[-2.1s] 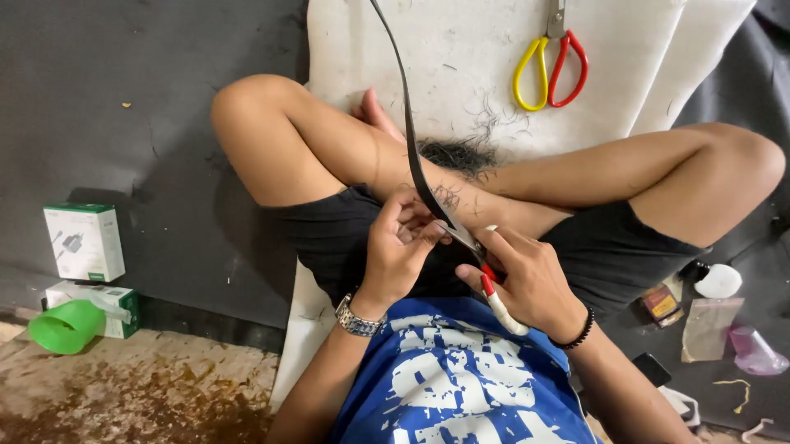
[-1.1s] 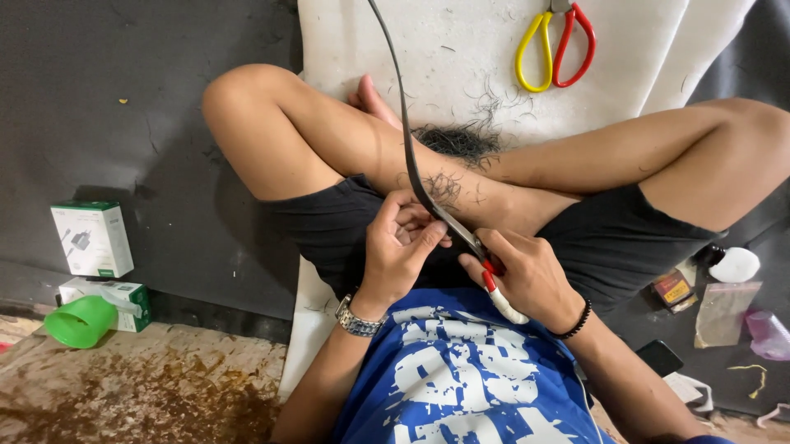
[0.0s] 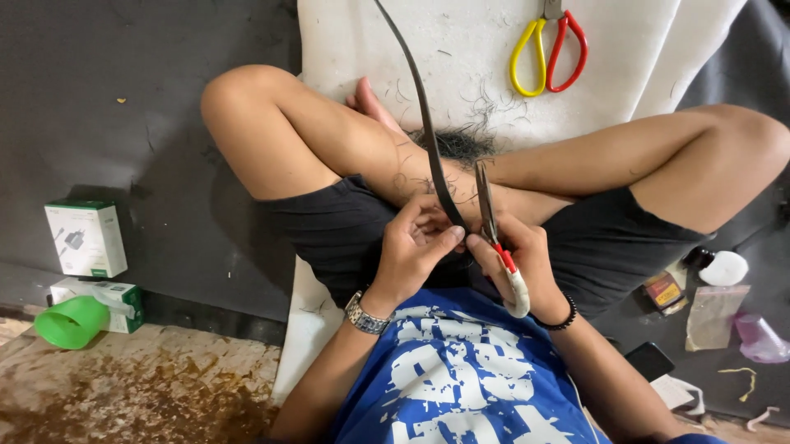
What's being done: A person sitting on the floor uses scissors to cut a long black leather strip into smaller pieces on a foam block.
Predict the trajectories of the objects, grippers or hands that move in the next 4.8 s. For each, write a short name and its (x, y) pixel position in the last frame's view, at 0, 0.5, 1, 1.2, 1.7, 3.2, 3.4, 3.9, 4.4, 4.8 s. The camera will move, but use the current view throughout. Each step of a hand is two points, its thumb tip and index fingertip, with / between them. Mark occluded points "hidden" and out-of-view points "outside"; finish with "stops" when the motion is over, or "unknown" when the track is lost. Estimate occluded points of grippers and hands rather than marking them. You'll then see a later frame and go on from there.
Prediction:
long black leather strip: (431, 142) (387, 132) (409, 140) (414, 145) (415, 149) (406, 149) (404, 151) (412, 161) stops
scissors with red and white-wrapped handles: (500, 250) (514, 252) (495, 265) (491, 264) (487, 266) (488, 267) (488, 267) (487, 266) (509, 254) (511, 252)
left hand: (462, 232)/(453, 207) (411, 179)/(406, 162) (435, 201)/(425, 183) (441, 211)/(432, 193) (442, 217)/(435, 201) (438, 205)/(427, 193) (436, 205)/(427, 194) (440, 219)/(432, 206) (440, 222)/(432, 208) (424, 194)/(419, 176)
right hand: (467, 239)/(473, 241) (478, 253)/(485, 246) (473, 261)/(482, 249) (466, 258)/(477, 245) (470, 261)/(483, 256) (469, 263)/(492, 258) (469, 264)/(489, 259) (466, 261)/(489, 259) (478, 245)/(495, 269) (478, 243)/(478, 266)

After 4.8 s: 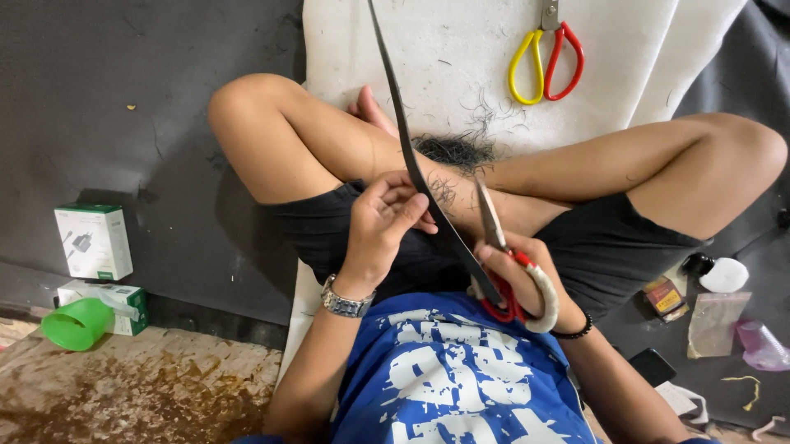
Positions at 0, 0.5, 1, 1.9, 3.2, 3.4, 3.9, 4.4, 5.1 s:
long black leather strip: (412, 166) (418, 175) (417, 175) (421, 183) (423, 187) (425, 187) (419, 177) (432, 201) (432, 203)
scissors with red and white-wrapped handles: (510, 257) (491, 271) (488, 270) (487, 269) (486, 268) (508, 260) (511, 260) (489, 270) (486, 270)
left hand: (424, 199)/(419, 181) (440, 213)/(432, 200) (440, 218)/(432, 205) (438, 215)/(434, 206) (441, 225)/(439, 219) (443, 222)/(440, 217) (422, 191)/(421, 183) (435, 214)/(433, 209) (434, 215)/(433, 211)
right hand: (478, 248)/(477, 270) (469, 272)/(486, 260) (469, 269)/(488, 264) (466, 263)/(478, 257) (466, 264)/(480, 260) (478, 253)/(492, 278) (485, 258)/(493, 262) (470, 262)/(474, 255) (467, 272)/(469, 254)

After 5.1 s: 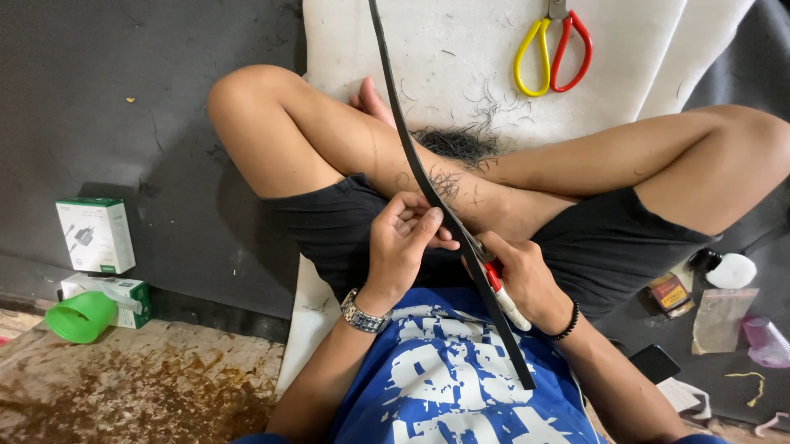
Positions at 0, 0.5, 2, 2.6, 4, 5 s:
scissors with red and white-wrapped handles: (490, 269) (490, 271) (534, 257) (498, 266) (502, 272) (493, 268)
left hand: (437, 212)/(436, 208) (429, 206)/(428, 200) (433, 185)/(433, 179) (438, 208)/(437, 203) (436, 201)/(437, 194) (435, 208)/(432, 205)
right hand: (470, 271)/(473, 252) (471, 278)/(481, 263) (507, 248)/(512, 272) (476, 266)/(494, 259) (475, 265)/(489, 272) (474, 264)/(489, 257)

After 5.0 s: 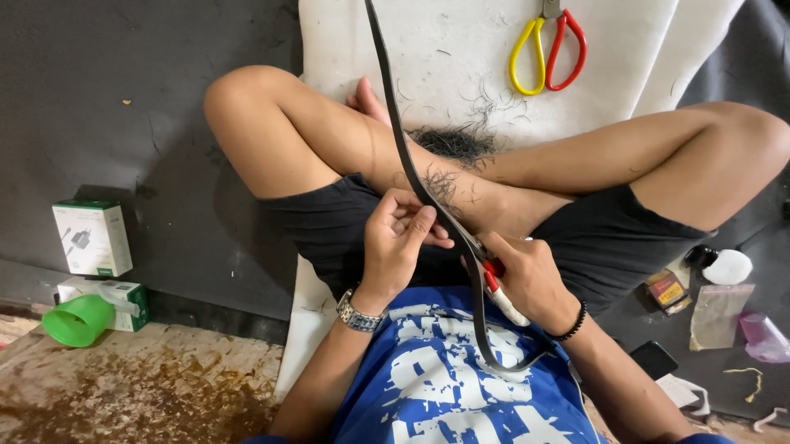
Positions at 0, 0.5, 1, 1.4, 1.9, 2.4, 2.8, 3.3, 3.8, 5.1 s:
long black leather strip: (430, 201) (430, 200) (439, 193) (430, 195) (447, 197) (425, 198) (428, 199) (434, 199) (442, 197) (434, 194)
scissors with red and white-wrapped handles: (489, 269) (503, 258) (550, 283) (559, 298) (511, 269) (506, 266) (496, 268) (495, 267) (519, 262) (493, 266)
left hand: (431, 210)/(428, 207) (427, 207)/(424, 203) (427, 189)/(423, 186) (416, 188)/(416, 185) (453, 217)/(454, 206) (413, 194)/(411, 185) (433, 210)/(430, 201) (442, 219)/(442, 213) (446, 210)/(445, 201) (434, 205)/(436, 194)
right hand: (470, 265)/(485, 258) (476, 250)/(496, 260) (533, 290)/(531, 280) (530, 306)/(537, 306) (483, 269)/(486, 258) (484, 270)/(497, 244) (477, 263)/(496, 261) (472, 263)/(493, 256) (489, 250)/(503, 271) (472, 265)/(494, 262)

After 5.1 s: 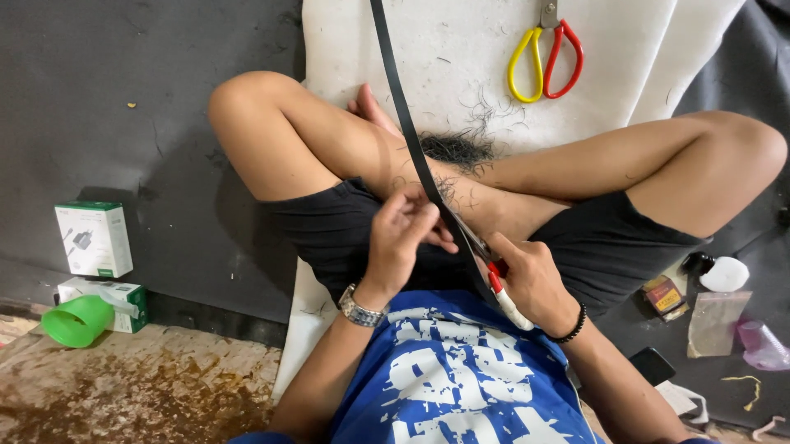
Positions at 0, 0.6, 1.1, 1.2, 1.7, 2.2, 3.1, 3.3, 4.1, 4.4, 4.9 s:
left hand: (434, 208)/(436, 197) (434, 207)/(434, 199) (441, 217)/(441, 211) (439, 218)/(439, 213) (432, 214)/(432, 209) (407, 184)/(407, 175) (435, 206)/(429, 202) (437, 212)/(433, 208) (445, 221)/(442, 217) (453, 222)/(449, 216) (418, 197)/(418, 186)

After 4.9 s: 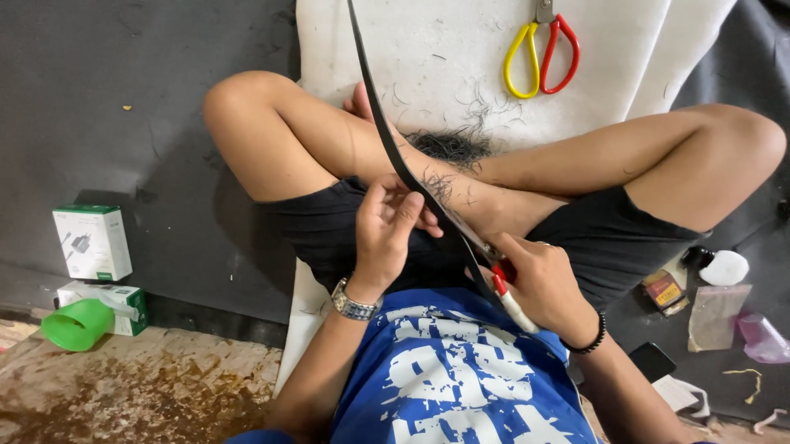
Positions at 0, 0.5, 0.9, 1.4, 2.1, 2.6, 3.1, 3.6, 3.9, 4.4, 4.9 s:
left hand: (418, 194)/(418, 184) (431, 207)/(431, 202) (440, 220)/(440, 215) (447, 219)/(448, 209) (438, 206)/(437, 203) (436, 208)/(433, 208) (442, 217)/(441, 213) (430, 197)/(427, 192) (414, 188)/(413, 183) (428, 205)/(427, 202) (437, 214)/(435, 212)
right hand: (481, 269)/(491, 253) (476, 269)/(494, 266) (471, 270)/(493, 264) (464, 260)/(482, 267) (473, 258)/(490, 254) (474, 266)/(492, 262) (471, 264)/(491, 262) (469, 267)/(487, 278) (477, 275)/(484, 260) (470, 264)/(487, 261) (468, 260)/(489, 256)

